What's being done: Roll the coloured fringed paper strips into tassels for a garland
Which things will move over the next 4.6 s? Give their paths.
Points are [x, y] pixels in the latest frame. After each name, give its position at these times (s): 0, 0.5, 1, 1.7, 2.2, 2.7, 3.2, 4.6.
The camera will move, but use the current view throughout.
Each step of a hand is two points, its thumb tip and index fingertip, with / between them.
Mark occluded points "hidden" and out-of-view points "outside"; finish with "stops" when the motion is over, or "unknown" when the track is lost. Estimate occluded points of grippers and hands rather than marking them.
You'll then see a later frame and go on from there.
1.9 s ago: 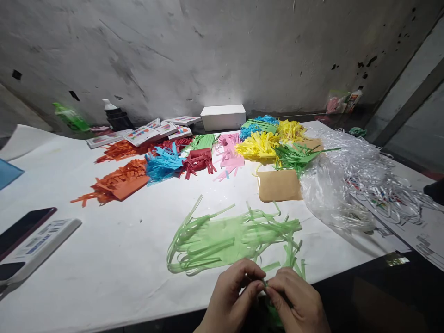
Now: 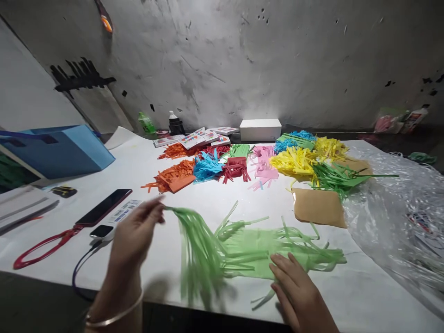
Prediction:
light green paper tassel: [198, 252] [180, 216] stops
light green fringed paper strip: [267, 251] [272, 256] [270, 255] [272, 264] [270, 262] [272, 260] [271, 276] [269, 284]
left hand: [166, 203]/[163, 199] [257, 269]/[258, 253] [264, 277]/[267, 276] [260, 281]/[266, 289] [252, 253]/[256, 262] [265, 263]/[264, 249] [251, 268]/[255, 280] [249, 274]/[253, 283]
right hand: [280, 283]/[269, 267] [283, 285]/[276, 273] [271, 293]/[274, 266] [312, 304]/[293, 279] [283, 254]/[281, 265] [285, 271]/[276, 274] [290, 274]/[286, 285] [292, 287]/[286, 292]

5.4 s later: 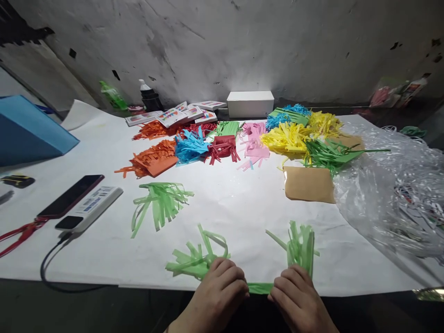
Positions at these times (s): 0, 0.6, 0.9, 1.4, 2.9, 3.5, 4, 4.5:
light green fringed paper strip: [259, 288] [260, 284] [259, 284] [272, 311] hidden hidden [378, 309] [321, 314]
left hand: [247, 285]/[247, 296] [242, 277]/[246, 286] [247, 276]/[250, 288] [264, 311]/[272, 315] [398, 229]/[397, 236] [376, 199]/[378, 204] [382, 286]/[362, 283] [321, 286]/[315, 294]
right hand: [276, 290]/[271, 300] [281, 280]/[274, 287] [281, 287]/[266, 281] [299, 322]/[280, 314] unknown

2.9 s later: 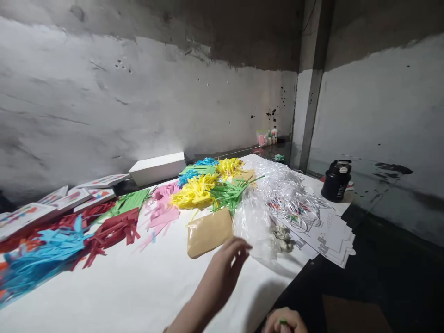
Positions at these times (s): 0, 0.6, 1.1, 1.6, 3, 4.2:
left hand: [247, 254]/[253, 259] [245, 229]/[249, 232] outside outside outside outside

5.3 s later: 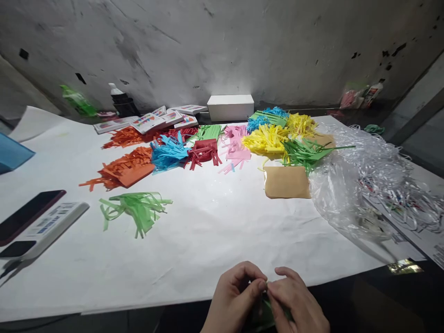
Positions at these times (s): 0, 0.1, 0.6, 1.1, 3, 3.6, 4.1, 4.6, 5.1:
light green fringed paper strip: [266, 308] [268, 310] [271, 306] [270, 301] [245, 272] [138, 204] stops
stack of yellow fringed paper: [266, 141] [266, 141] [266, 141] [266, 141] [266, 141] [266, 141] [260, 120] [267, 224] [265, 246]
left hand: [268, 280]/[264, 288] [267, 280]/[263, 289] [268, 288]/[269, 292] [259, 285]/[265, 293] [238, 260]/[241, 271] [261, 153]/[258, 147] [258, 101]/[256, 100] [253, 209]/[255, 206] [255, 254]/[255, 238]
right hand: [274, 288]/[268, 296] [271, 290]/[268, 299] [277, 288]/[274, 299] [279, 286]/[272, 296] [248, 287]/[244, 282] unknown

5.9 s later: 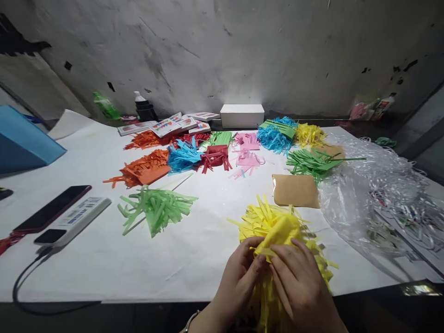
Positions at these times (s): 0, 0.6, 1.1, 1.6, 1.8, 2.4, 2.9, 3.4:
stack of yellow fringed paper: [276, 250] [276, 249] [275, 249] [276, 250] [276, 252] [287, 252] [293, 256] [292, 252]
left hand: [266, 255]/[268, 243] [270, 259]/[269, 245] [267, 258]/[266, 242] [268, 258]/[268, 245] [268, 256]/[268, 243] [265, 248]/[263, 238] [270, 248]/[266, 237] [277, 258]/[275, 243]
right hand: [278, 266]/[268, 259] [280, 254]/[279, 266] [282, 255]/[272, 260] [276, 256]/[273, 267] [275, 271]/[273, 264] [332, 250]/[326, 242] [390, 236]/[379, 232] [291, 295]/[282, 280]

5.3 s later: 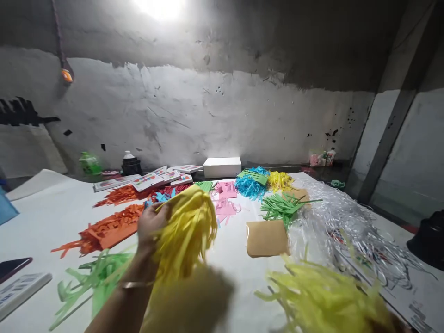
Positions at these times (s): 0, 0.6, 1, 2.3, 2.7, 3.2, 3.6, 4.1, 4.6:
stack of yellow fringed paper: [186, 231] [250, 202] stops
yellow fringed paper strip: hidden hidden [282, 296] outside [288, 312] [227, 324] [222, 328] [222, 330] [220, 320]
left hand: [173, 200]/[173, 203] [258, 208]/[256, 205] [270, 274]/[279, 282] [239, 256]/[258, 289] outside [174, 321]/[182, 291] outside [205, 332]/outside [208, 306]/[209, 316]

